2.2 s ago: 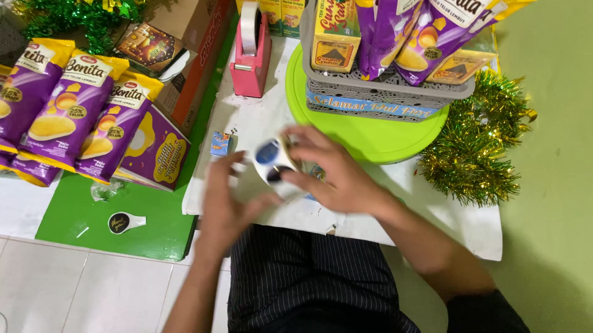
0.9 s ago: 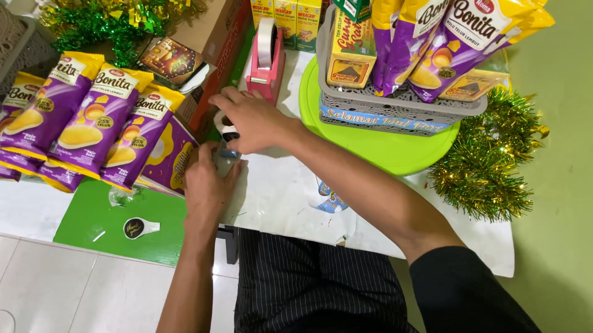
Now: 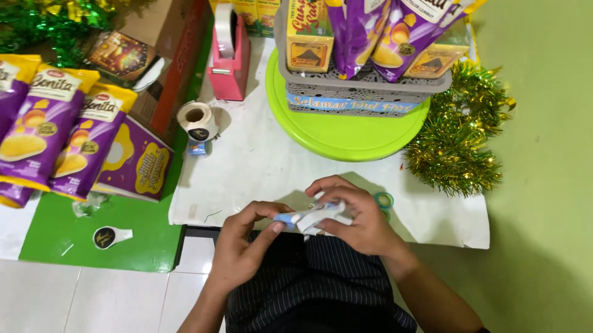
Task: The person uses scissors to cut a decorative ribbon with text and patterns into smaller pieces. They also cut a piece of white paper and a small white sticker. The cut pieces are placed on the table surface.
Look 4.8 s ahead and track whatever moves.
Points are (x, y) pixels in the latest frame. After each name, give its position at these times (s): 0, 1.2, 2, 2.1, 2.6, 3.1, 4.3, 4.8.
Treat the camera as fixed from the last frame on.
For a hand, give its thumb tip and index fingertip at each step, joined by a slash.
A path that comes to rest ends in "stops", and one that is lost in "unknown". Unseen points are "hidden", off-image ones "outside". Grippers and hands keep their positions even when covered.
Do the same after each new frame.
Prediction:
long blue printed ribbon: (310, 218) (333, 244) (328, 209) (329, 201) (337, 182) (340, 183) (343, 188) (342, 192)
left hand: (279, 222)/(281, 218) (303, 225)/(287, 227) (297, 174)/(308, 176) (288, 168)/(300, 171) (276, 171)/(278, 181) (272, 169)/(273, 180) (269, 162)/(267, 173) (269, 161)/(270, 172)
right hand: (314, 224)/(315, 207) (352, 248)/(348, 210) (338, 203)/(333, 180) (344, 202)/(339, 180) (363, 202)/(363, 195) (366, 212)/(369, 207) (386, 221)/(387, 216) (396, 221)/(398, 216)

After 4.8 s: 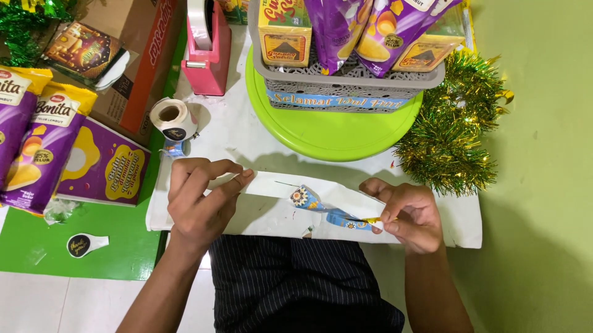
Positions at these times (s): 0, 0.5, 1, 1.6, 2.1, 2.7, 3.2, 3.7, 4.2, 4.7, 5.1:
long blue printed ribbon: (326, 200) (315, 200) (269, 202) (278, 187) (290, 208) (297, 213) (296, 218) (305, 221) stops
left hand: (247, 167)/(249, 179) (237, 160)/(244, 170) (272, 189)/(259, 188) (267, 176)/(262, 169) (278, 222)/(282, 195) (287, 212)/(290, 214) (289, 217)/(284, 223) (298, 223)/(294, 226) stops
right hand: (385, 229)/(386, 225) (394, 206)/(386, 206) (285, 231)/(312, 198) (292, 203)/(294, 200) (305, 201)/(303, 199) (305, 210)/(306, 211) (308, 211)/(309, 210) (310, 215)/(313, 213) (313, 217)/(317, 214) stops

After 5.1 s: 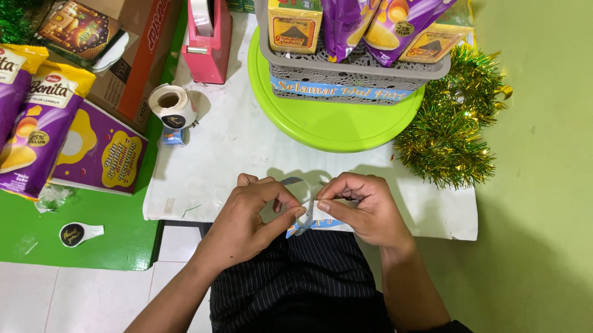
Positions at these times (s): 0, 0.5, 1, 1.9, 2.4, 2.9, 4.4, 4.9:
long blue printed ribbon: (309, 211) (310, 211) (310, 210) (312, 214) (315, 214) (315, 215) (304, 195) (323, 185)
left hand: (301, 213)/(297, 214) (300, 211)/(297, 213) (296, 208)/(294, 211) (316, 216)/(298, 215) (312, 209)/(308, 213) (309, 209)/(305, 211) (243, 176)/(239, 168) (193, 165)/(189, 168)
right hand: (320, 206)/(323, 204) (320, 204)/(325, 203) (322, 201)/(326, 200) (323, 207)/(326, 204) (309, 225)/(324, 206) (317, 212)/(329, 211) (359, 184)/(352, 183) (476, 195)/(472, 185)

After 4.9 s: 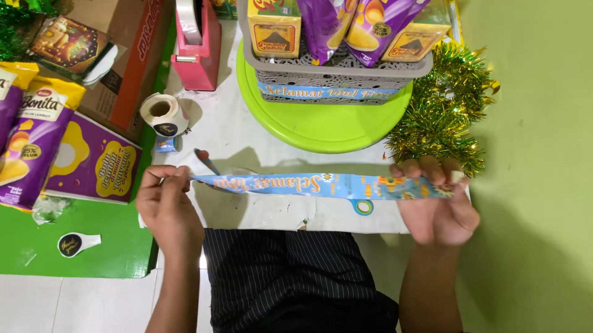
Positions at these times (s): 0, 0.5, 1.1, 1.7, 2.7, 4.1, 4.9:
long blue printed ribbon: (310, 186) (396, 170) (359, 167) (341, 176) (338, 176) (312, 173) (299, 173)
small blue-handled scissors: (357, 202) (357, 202) (357, 202) (357, 202) (357, 202) (357, 202) (380, 208)
left hand: (183, 172)/(179, 175) (235, 183)/(237, 162) (487, 231)/(486, 194) (453, 206)/(448, 204) (441, 210)/(433, 205) (385, 193)/(380, 198) (376, 200)/(369, 196)
right hand: (460, 189)/(456, 179) outside/(586, 205) (514, 214)/(505, 202) (472, 203)/(476, 194) (461, 242)/(447, 205) (381, 190)/(388, 200) (386, 229)/(380, 205)

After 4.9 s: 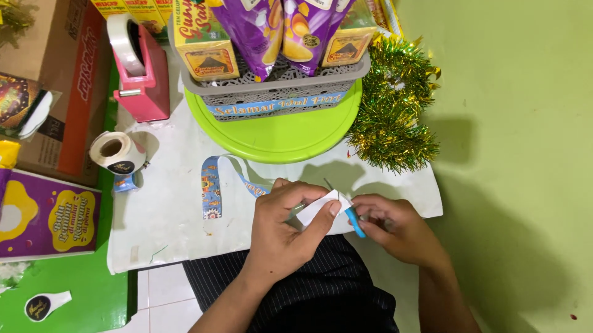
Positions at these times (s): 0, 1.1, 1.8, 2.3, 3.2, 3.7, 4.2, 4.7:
long blue printed ribbon: (258, 191) (264, 201) (265, 200) (268, 199) (266, 192) (257, 189) (249, 171) (290, 187)
small blue-handled scissors: (347, 209) (378, 234) (377, 232) (378, 231) (362, 195) (362, 187) stops
left hand: (337, 205)/(330, 202) (356, 207)/(348, 206) (356, 207)/(348, 204) (360, 214)/(354, 211) (348, 197)/(352, 195) (328, 173)/(331, 174) (329, 170)/(329, 171) (362, 255)/(350, 220)
right hand: (360, 227)/(351, 204) (386, 262)/(372, 218) (385, 257)/(373, 220) (376, 253)/(375, 224) (369, 209)/(366, 185) (356, 326)/(336, 319) outside/(399, 330) (369, 225)/(372, 214)

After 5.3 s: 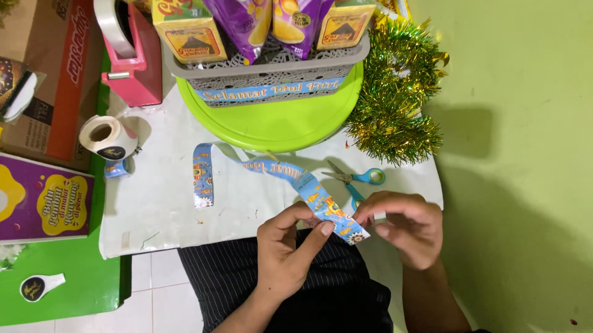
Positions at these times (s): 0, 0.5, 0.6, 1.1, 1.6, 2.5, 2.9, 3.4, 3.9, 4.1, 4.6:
left hand: (330, 227)/(322, 219) (327, 225)/(327, 218) (325, 224)/(325, 220) (317, 220)/(315, 216) (323, 223)/(322, 223) (326, 226)/(325, 225) (324, 227)/(327, 223) (321, 231)/(325, 225) (321, 214)/(312, 211) (323, 216)/(308, 194) (326, 219)/(322, 210)
right hand: (379, 228)/(366, 214) (337, 216)/(339, 195) (344, 212)/(338, 198) (334, 202)/(337, 182) (323, 208)/(320, 181) (326, 202)/(332, 183) (326, 201)/(332, 181) (326, 201)/(333, 180) (326, 220)/(328, 179) (331, 215)/(331, 171) (360, 193)/(364, 174)

